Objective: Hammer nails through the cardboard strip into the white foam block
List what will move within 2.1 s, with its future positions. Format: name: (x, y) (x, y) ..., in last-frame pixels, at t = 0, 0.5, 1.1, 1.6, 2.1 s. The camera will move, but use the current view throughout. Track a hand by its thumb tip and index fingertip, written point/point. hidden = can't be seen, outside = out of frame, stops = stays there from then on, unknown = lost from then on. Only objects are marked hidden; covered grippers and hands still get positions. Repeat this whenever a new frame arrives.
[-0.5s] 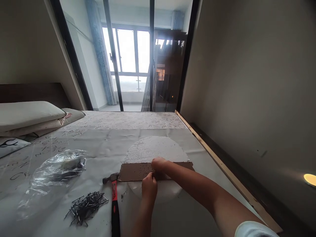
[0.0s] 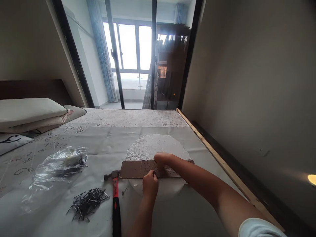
left hand: (154, 176)/(158, 175) (153, 174)/(157, 175) (154, 170)/(154, 167) (155, 174)/(156, 169) (155, 174)/(156, 170)
right hand: (154, 165)/(156, 165) (157, 164)/(157, 161) (159, 168)/(159, 165) (158, 171)/(159, 168) (156, 165)/(158, 162)

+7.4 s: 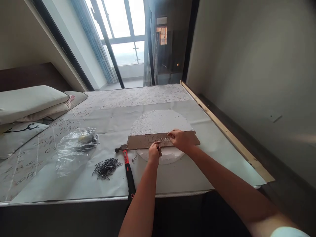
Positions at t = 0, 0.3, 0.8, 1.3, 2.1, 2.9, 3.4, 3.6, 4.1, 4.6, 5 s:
right hand: (171, 138)/(168, 137) (165, 141)/(166, 139) unknown

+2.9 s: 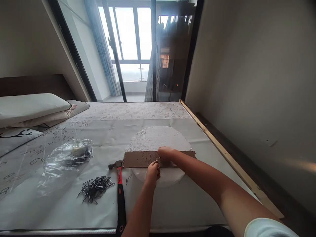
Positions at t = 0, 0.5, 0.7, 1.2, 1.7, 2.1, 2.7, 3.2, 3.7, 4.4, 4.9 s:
small bunch of dark nails: (157, 169) (158, 169) (158, 168) (160, 168) (159, 167) (160, 167) (160, 168) (163, 168) stops

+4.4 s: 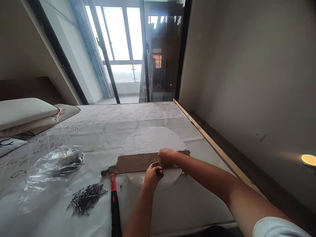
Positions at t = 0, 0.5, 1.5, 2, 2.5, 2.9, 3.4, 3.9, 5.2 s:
red and black claw hammer: (114, 193) (114, 193) (114, 193) (114, 193) (114, 193) (114, 193) (114, 193) (114, 197) (109, 199)
left hand: (161, 167)/(158, 163) (160, 167)/(158, 162) (159, 167)/(159, 162) (159, 167)/(159, 162) (159, 168)/(159, 162) (159, 167)/(159, 162) (160, 173)/(160, 168) (120, 201)/(119, 199) (119, 213)/(114, 219)

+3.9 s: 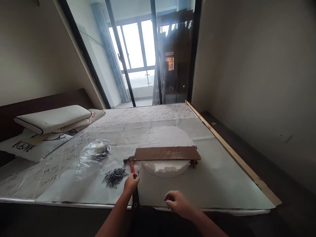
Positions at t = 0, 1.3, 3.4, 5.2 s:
red and black claw hammer: (134, 176) (132, 172) (201, 166) (201, 169)
left hand: (138, 177)/(137, 177) (139, 177)/(135, 182) (132, 159)/(133, 157) unknown
right hand: (167, 203)/(164, 203) (150, 197)/(145, 189) (199, 171)/(198, 170) (199, 175)/(199, 175)

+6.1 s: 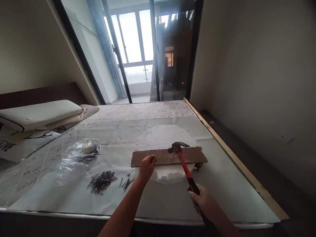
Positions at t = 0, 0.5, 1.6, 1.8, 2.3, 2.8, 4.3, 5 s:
red and black claw hammer: (191, 179) (187, 178) (179, 175) (180, 176) (178, 179) (168, 178) (162, 180) (161, 181)
single dark nail: (154, 159) (145, 151) (149, 154) (149, 156) (148, 159) (149, 160) (148, 161) hidden
left hand: (155, 158)/(156, 159) (146, 149)/(148, 150) (150, 155)/(152, 154) (150, 156)/(152, 156) (149, 159)/(151, 158) (150, 160)/(152, 160) (149, 162)/(150, 165) (131, 158)/(134, 154)
right hand: (189, 192)/(188, 191) (185, 191)/(185, 194) (175, 186)/(176, 186) (176, 186)/(177, 186) (175, 190)/(176, 189) (166, 189)/(168, 192) (163, 191)/(167, 196) (164, 193)/(166, 197)

